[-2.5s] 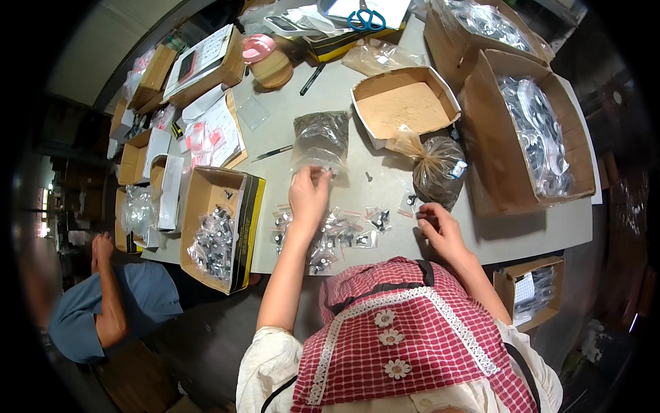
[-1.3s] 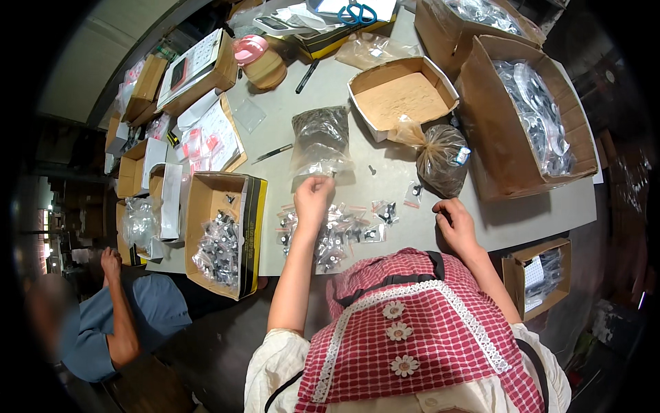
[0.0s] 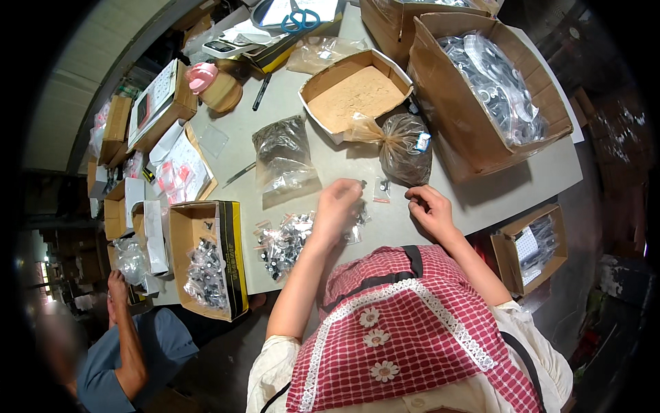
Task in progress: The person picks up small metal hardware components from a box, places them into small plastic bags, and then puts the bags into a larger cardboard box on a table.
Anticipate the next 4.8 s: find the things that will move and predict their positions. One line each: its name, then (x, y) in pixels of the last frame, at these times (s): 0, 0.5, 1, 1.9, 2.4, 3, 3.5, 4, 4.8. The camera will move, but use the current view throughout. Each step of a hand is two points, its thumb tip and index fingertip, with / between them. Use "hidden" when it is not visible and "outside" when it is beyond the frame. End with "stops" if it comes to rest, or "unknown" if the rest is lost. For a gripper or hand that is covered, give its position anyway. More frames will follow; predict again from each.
small dark screw: (363, 184) (395, 204) (432, 225) hidden hidden hidden hidden hidden hidden
small bunch of bagged hardware: (291, 243) (291, 243) (291, 243) (291, 243) (291, 243) (291, 243) (291, 243) (291, 243) (305, 241)
left hand: (357, 188)/(361, 187) (389, 203)/(389, 209) (423, 218)/(421, 225) (423, 226)/(427, 217) (389, 218)/(394, 216) (328, 225)/(330, 213) (344, 228)/(346, 224) (360, 225)/(347, 201) (308, 258)/(268, 244)
right hand: (414, 205)/(411, 196) (410, 220)/(403, 199) (435, 232)/(429, 217) (534, 353)/(534, 347) (480, 210)/(479, 201) (385, 202)/(379, 197) (390, 207)/(381, 201) (410, 214)/(397, 188) (373, 216)/(367, 200)

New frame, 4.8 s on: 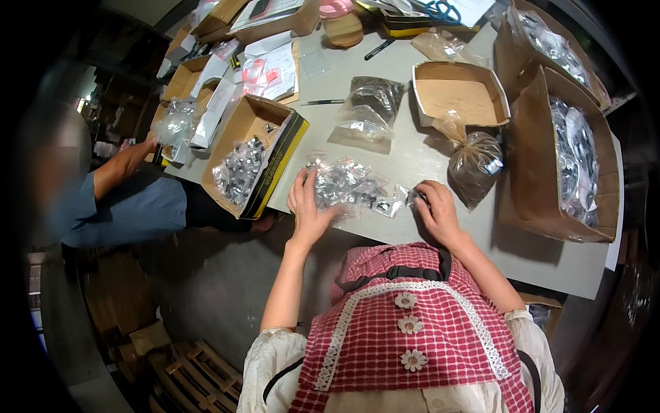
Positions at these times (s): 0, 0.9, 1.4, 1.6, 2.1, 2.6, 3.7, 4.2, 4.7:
small bunch of bagged hardware: (351, 187) (356, 176) (356, 175) (366, 175) (391, 170) (412, 176) (408, 176) (411, 175) (416, 177)
left hand: (340, 205)/(315, 172) (342, 181)/(331, 172) (348, 181)/(335, 150) (359, 173)/(353, 150) (379, 164)/(384, 160) (398, 172)/(394, 160) (270, 158)/(271, 157) (247, 154)/(251, 142) (270, 183)/(275, 165)
right hand: (417, 204)/(420, 188) (405, 187)/(406, 180) (385, 210)/(401, 174) (369, 199)/(387, 161) (371, 209)/(379, 166) (389, 197)/(399, 170) (417, 193)/(433, 165) (421, 194)/(438, 165) (425, 195)/(442, 165)

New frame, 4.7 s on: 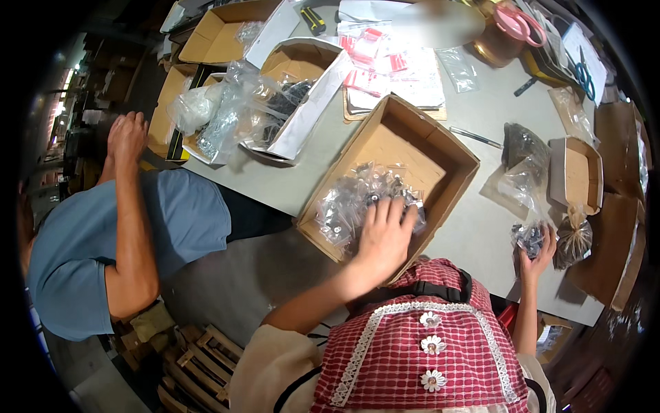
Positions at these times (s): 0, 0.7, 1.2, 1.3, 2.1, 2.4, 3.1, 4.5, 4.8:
large heap of bagged hardware: (366, 206) (371, 208) (369, 207) (369, 208) (372, 215) (369, 221) (370, 233) (377, 223) (372, 224)
left hand: (402, 231)/(411, 207) (383, 237)/(379, 214) (387, 265)/(399, 247) (390, 270)/(399, 252) (354, 233)/(350, 213) (346, 231)/(342, 212) (304, 192)/(317, 187) (402, 171)/(411, 160) (405, 189)/(416, 185)

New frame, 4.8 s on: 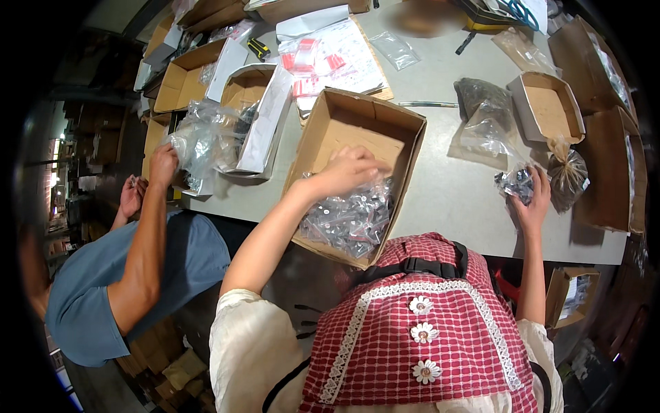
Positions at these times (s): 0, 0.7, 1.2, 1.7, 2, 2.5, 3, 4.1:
small bunch of bagged hardware: (516, 184) (517, 186) (534, 187) stops
empty clear zip bag: (395, 50) (395, 50) (395, 50) (401, 52) (411, 68) (361, 158) (359, 144) (416, 81)
left hand: (373, 173)/(384, 167) (345, 194)/(357, 179) (375, 213)/(384, 188) (387, 209)/(390, 197) (391, 208)/(393, 198) (381, 208)/(379, 200) (378, 206)/(375, 196) (381, 206)/(381, 201)
right hand: (514, 194)/(530, 168) (512, 195)/(531, 170) (527, 171)/(534, 147) (419, 66)/(430, 63) (420, 66)/(422, 69) (390, 190)/(387, 181) (365, 159)/(368, 151) outside

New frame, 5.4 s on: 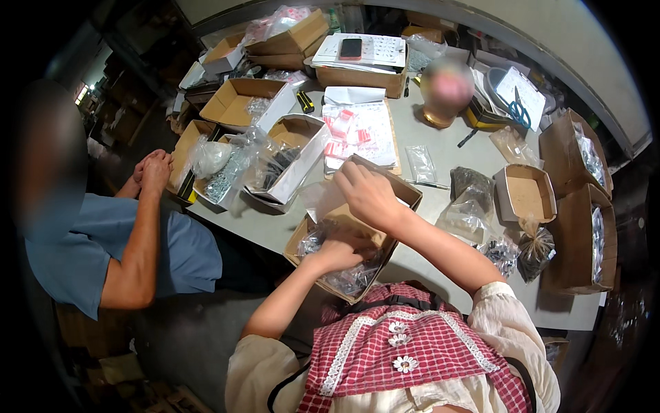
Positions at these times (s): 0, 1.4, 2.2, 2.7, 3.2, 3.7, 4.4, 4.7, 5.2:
white gridded paper sheet: (326, 197) (370, 219) (359, 198) (356, 201) (358, 203) (369, 212) (350, 211) stops
left hand: (369, 254)/(372, 247) (371, 263)/(372, 252) (366, 261)/(360, 242) (357, 266)/(355, 249) (358, 219)/(356, 201) (348, 212)/(369, 194) (351, 258)/(363, 240) (352, 263)/(370, 253) (350, 265)/(369, 257)
right hand: (353, 196)/(344, 180) (389, 217)/(370, 182) (366, 226)/(340, 207) (375, 240)/(346, 225) (375, 254)/(346, 232) (383, 249)/(367, 245) (381, 243)/(361, 234) (379, 242)/(356, 219) (376, 240)/(356, 221)

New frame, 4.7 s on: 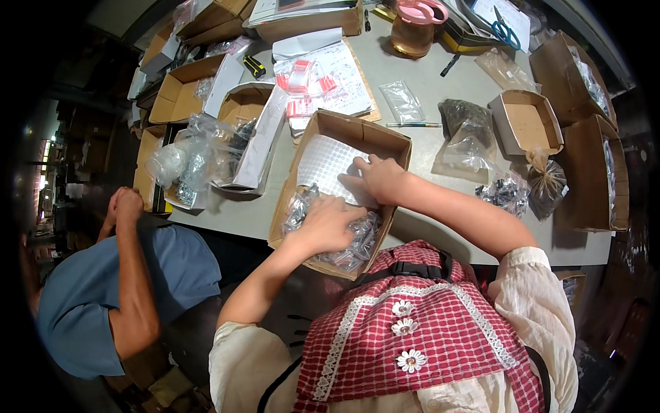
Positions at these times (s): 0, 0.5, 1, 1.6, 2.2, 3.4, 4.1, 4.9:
left hand: (347, 231)/(364, 215) (345, 235)/(364, 221) (346, 235)/(365, 226) (352, 240)/(370, 216) (339, 254)/(360, 235) (332, 246)/(355, 232) (331, 246)/(355, 232) (335, 211)/(326, 207)
right hand: (372, 199)/(341, 179) (368, 197)/(341, 182) (376, 204)/(340, 189) (373, 203)/(340, 189) (373, 230)/(350, 223) (357, 210)/(356, 205) (352, 226)/(352, 219) (333, 195)/(319, 187)

